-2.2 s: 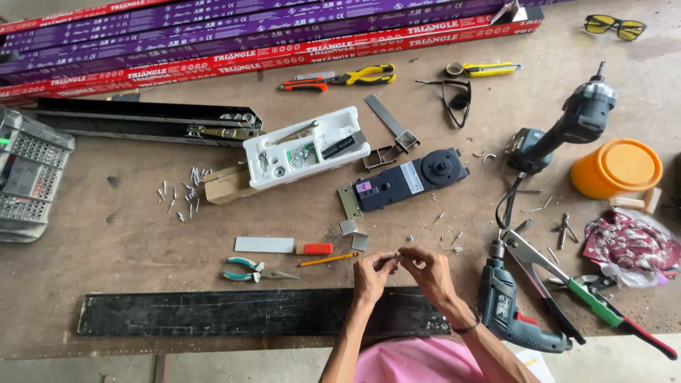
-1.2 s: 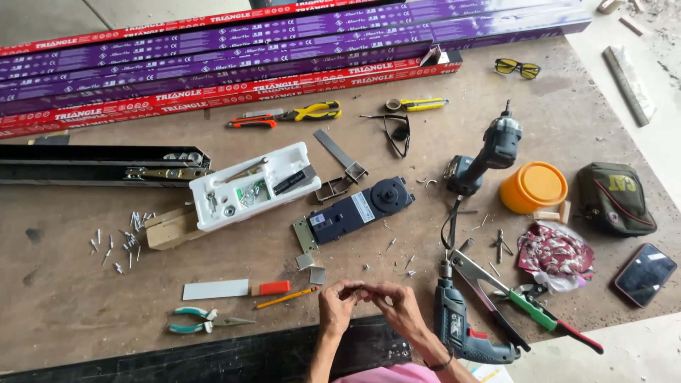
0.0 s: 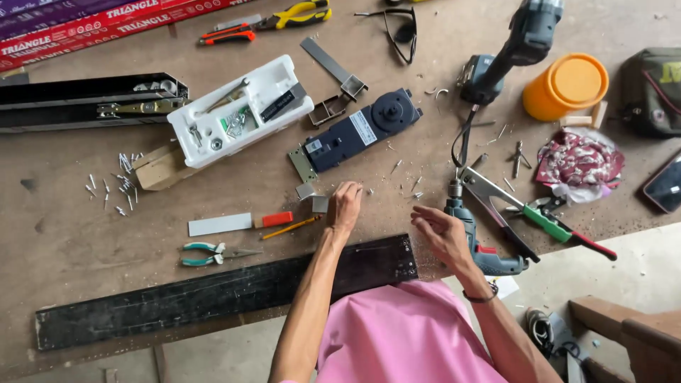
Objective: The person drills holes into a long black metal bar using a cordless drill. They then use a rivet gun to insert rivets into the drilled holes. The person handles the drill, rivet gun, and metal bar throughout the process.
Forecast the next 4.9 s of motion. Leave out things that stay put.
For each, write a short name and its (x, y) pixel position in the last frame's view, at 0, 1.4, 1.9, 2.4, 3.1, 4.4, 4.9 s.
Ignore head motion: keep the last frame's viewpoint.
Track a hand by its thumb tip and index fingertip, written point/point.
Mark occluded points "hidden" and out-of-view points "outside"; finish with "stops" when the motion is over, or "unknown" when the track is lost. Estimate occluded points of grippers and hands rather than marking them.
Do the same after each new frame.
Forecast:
dark teal pistol-grip drill: (464, 234) (464, 234) (464, 234) (464, 234) (464, 234) (522, 319) (528, 332)
left hand: (360, 191)/(362, 190) (360, 185)/(362, 184) (393, 223)/(390, 215) (409, 238)/(402, 236) (412, 278)/(394, 229) (516, 271)/(512, 275) (458, 266)/(452, 247)
right hand: (413, 220)/(411, 208) (462, 238)/(460, 224) (483, 240)/(485, 225) (492, 218)/(493, 203) (451, 268)/(472, 217) (506, 361)/(559, 332) (510, 375)/(538, 331)

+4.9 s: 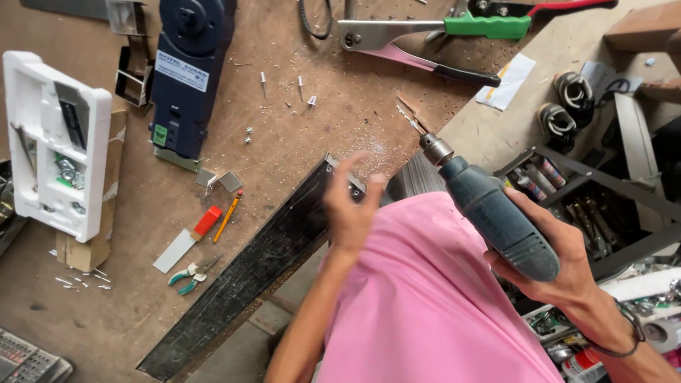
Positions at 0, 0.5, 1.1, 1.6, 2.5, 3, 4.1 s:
dark teal pistol-grip drill: (493, 213) (476, 230) (451, 236) (409, 250) (396, 234) (367, 228) (404, 186)
long black metal bar: (253, 272) (252, 271) (250, 274) (248, 277) (245, 282) (241, 285) (249, 280)
left hand: (383, 178)/(370, 154) (365, 202)/(336, 163) (331, 172)/(320, 155) (322, 178)/(316, 161) (319, 164)/(315, 163) (326, 169)/(316, 163) (362, 208)/(314, 163)
right hand: (491, 258)/(512, 192) (479, 275)/(486, 215) (462, 280)/(467, 220) (438, 285)/(433, 226) (428, 273)/(422, 212) (408, 265)/(391, 198) (442, 233)/(441, 161)

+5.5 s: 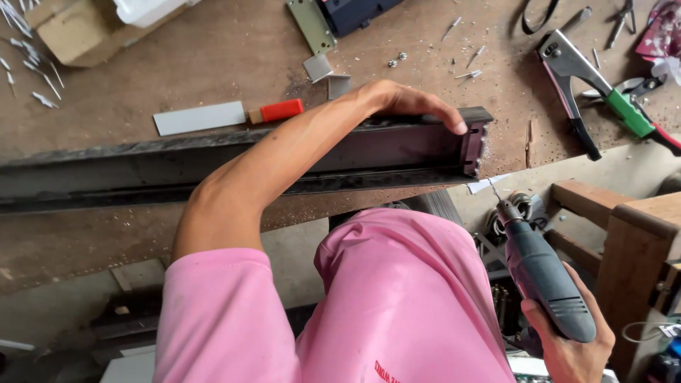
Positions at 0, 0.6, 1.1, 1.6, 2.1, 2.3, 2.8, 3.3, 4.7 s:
dark teal pistol-grip drill: (541, 272) (545, 278) (551, 271) (555, 272) (567, 272) (569, 268) (574, 257) (574, 255) (534, 236)
long black metal bar: (218, 165) (205, 166) (212, 169) (216, 170) (218, 171) (219, 173) (217, 171) (207, 162) (245, 199)
left hand: (460, 127)/(464, 130) (459, 124)/(470, 129) (459, 134)/(466, 142) (463, 130)/(457, 137) (477, 119)/(468, 119) (479, 123)/(470, 119) (462, 135)/(455, 126) (470, 113)/(428, 85) (461, 160)/(438, 128)
right hand: (525, 301)/(566, 266) (527, 311)/(573, 271) (535, 302)/(579, 262) (542, 302)/(584, 261) (551, 303)/(592, 260) (554, 297)/(596, 255) (559, 287)/(598, 245) (558, 287)/(599, 242) (529, 279)/(549, 220)

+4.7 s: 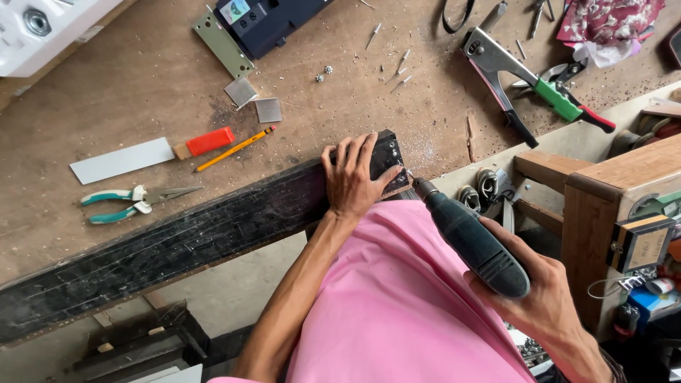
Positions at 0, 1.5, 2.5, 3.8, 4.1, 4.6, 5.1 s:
dark teal pistol-grip drill: (472, 239) (438, 216) (447, 208) (471, 202) (473, 203) (468, 204) (459, 205)
left hand: (401, 166)/(374, 135) (367, 171)/(366, 135) (380, 177)/(366, 135) (384, 183)/(367, 135) (385, 185)/(367, 135) (385, 184)/(367, 134) (379, 185)/(367, 134)
right hand: (472, 282)/(484, 221) (458, 258)/(433, 180) (464, 247)/(440, 172) (495, 242)/(457, 178) (494, 243)/(453, 180) (503, 236)/(434, 202) (468, 245)/(422, 197)

